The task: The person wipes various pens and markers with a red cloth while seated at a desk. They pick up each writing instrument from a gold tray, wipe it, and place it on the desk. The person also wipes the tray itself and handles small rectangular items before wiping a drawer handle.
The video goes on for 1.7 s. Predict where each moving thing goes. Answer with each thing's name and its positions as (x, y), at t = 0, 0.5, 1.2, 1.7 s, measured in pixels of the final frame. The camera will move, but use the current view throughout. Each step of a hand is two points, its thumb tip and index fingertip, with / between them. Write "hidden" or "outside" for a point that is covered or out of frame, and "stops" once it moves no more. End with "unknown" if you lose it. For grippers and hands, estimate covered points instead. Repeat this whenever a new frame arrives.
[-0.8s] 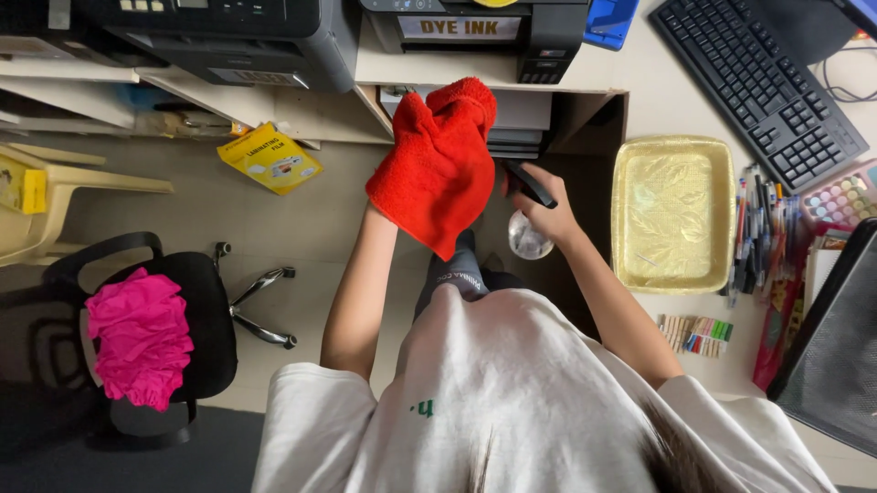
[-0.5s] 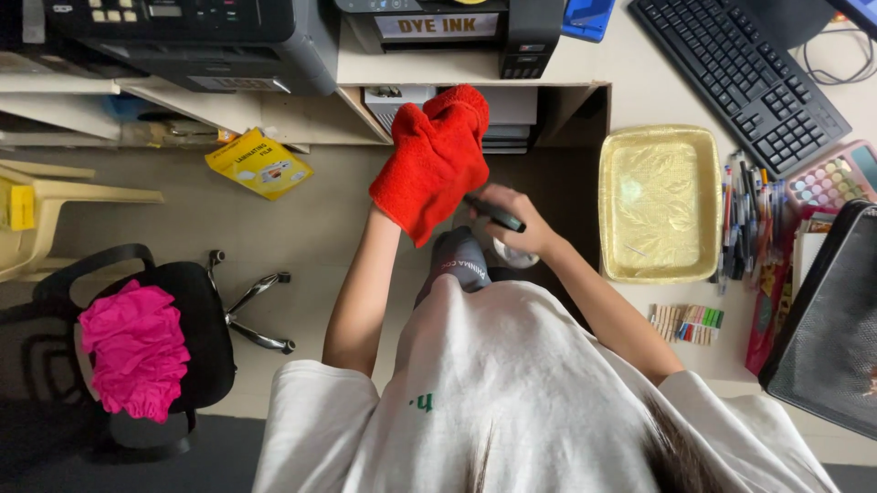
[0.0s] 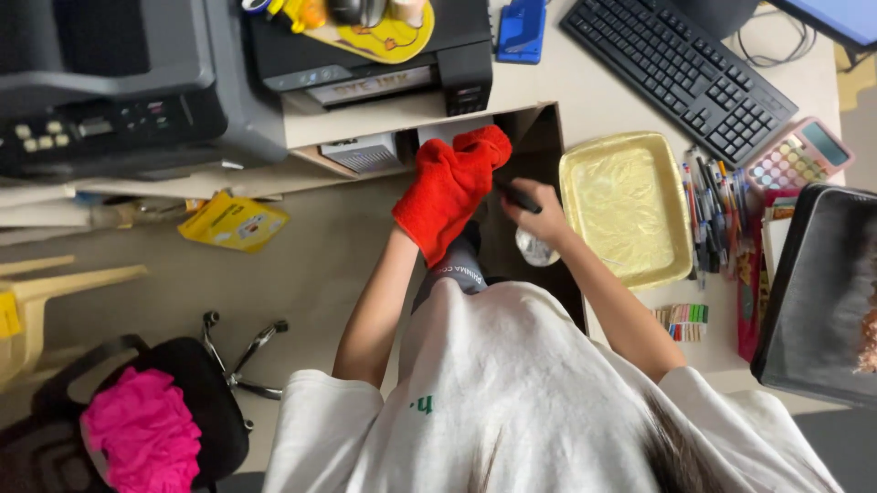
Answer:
red cloth: (449, 189) (450, 162) (474, 142) (538, 248)
clear spray bottle with black nozzle: (530, 229) (544, 67) (513, 46) (513, 46)
gold tray: (626, 211) (626, 211) (626, 211) (548, 196)
left hand: (453, 168)/(462, 169) (470, 139)/(468, 137) (503, 150)/(503, 133) (491, 158)/(486, 152)
right hand: (511, 211)/(511, 190) (526, 66)/(572, 31) (476, 170)/(490, 158) (556, 258)/(560, 247)

